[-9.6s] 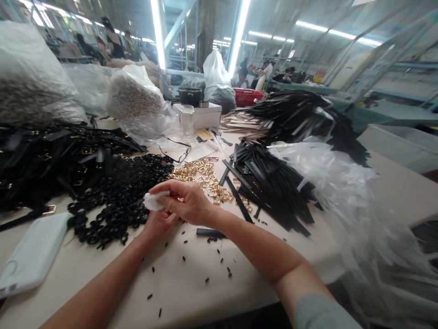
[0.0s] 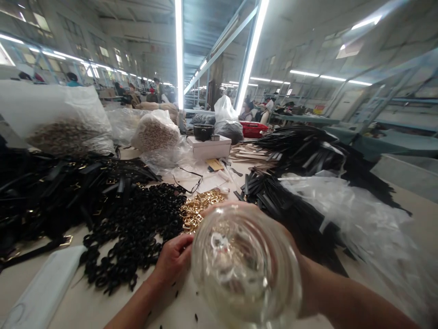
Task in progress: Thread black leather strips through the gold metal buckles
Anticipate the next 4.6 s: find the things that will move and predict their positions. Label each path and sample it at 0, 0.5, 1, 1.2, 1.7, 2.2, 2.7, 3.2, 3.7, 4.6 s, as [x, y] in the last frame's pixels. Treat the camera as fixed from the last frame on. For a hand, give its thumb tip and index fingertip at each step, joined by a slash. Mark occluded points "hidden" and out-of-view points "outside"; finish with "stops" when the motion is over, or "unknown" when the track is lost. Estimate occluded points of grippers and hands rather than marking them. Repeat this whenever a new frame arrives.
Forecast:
clear glass jar: hidden [214, 159] [204, 155] [200, 155] stops
black leather strip: hidden [226, 280] [226, 280] [226, 280] [226, 280] [226, 280] [226, 280] [232, 289] [218, 257] [206, 253]

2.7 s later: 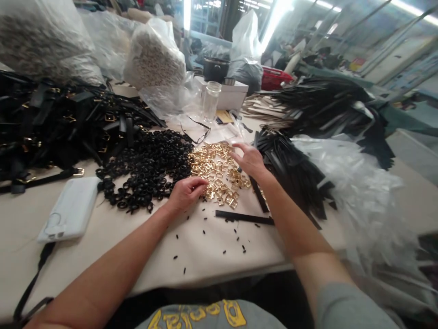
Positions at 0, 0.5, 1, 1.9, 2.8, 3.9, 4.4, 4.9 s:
black leather strip: [244, 218] [238, 219] [228, 197] [220, 192] [224, 193] [238, 180] [222, 192] [227, 194]
left hand: [205, 186]/[208, 186] [200, 180]/[202, 176] [178, 162]/[180, 160] [196, 182]/[194, 179] [201, 186]/[202, 194] [211, 196]/[214, 201] [202, 181]/[198, 180] [204, 184]/[199, 178]
right hand: [231, 153]/[231, 146] [234, 219]/[234, 217] [228, 193]/[224, 193] [208, 199]/[209, 183] [210, 195]/[210, 186] [238, 169]/[224, 172] [220, 198]/[230, 212] [216, 199]/[218, 197]

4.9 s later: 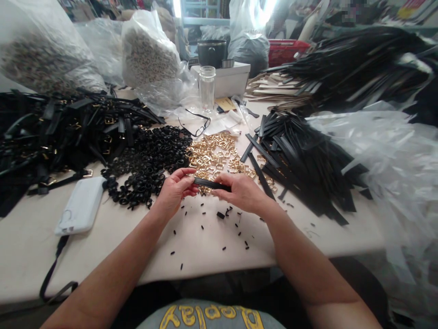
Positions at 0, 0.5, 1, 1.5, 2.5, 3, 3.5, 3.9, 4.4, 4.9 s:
black leather strip: [218, 186] [220, 186] [219, 186] [231, 172] [221, 179] [210, 183] [209, 184] [215, 184] [205, 188] [209, 183]
small black leather loop: hidden hidden hidden hidden [193, 177] [198, 182] [200, 182] [204, 185] [202, 184] [200, 182]
left hand: [197, 177]/[195, 172] [203, 183]/[201, 170] [205, 183]/[201, 168] unknown
right hand: [214, 192]/[215, 190] [205, 187]/[205, 182] [209, 182]/[213, 184] [223, 168]/[224, 172] [212, 178]/[215, 180] [208, 186]/[212, 188] [206, 188]/[211, 189] [206, 187]/[211, 191] [210, 178]/[205, 169] [205, 183]/[208, 188]

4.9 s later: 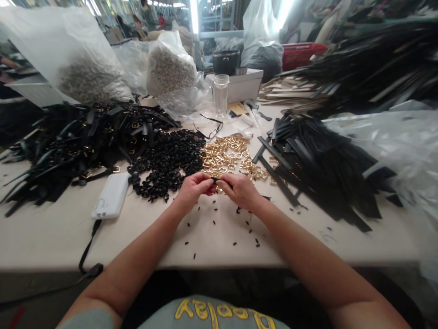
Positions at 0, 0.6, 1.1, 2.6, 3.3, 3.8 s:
black leather strip: [222, 181] [227, 167] [228, 171] [228, 178] [225, 184] [225, 184]
gold metal buckle: hidden hidden [208, 167] [217, 176] [220, 182] [217, 182]
left hand: [217, 180]/[213, 182] [223, 191]/[221, 188] [211, 171]/[211, 173] [216, 176]/[214, 171] [219, 183]/[217, 181] unknown
right hand: [219, 182]/[221, 186] [230, 169]/[230, 172] [227, 173]/[227, 175] [222, 180]/[221, 179] [215, 187]/[218, 188] [216, 186]/[224, 190]

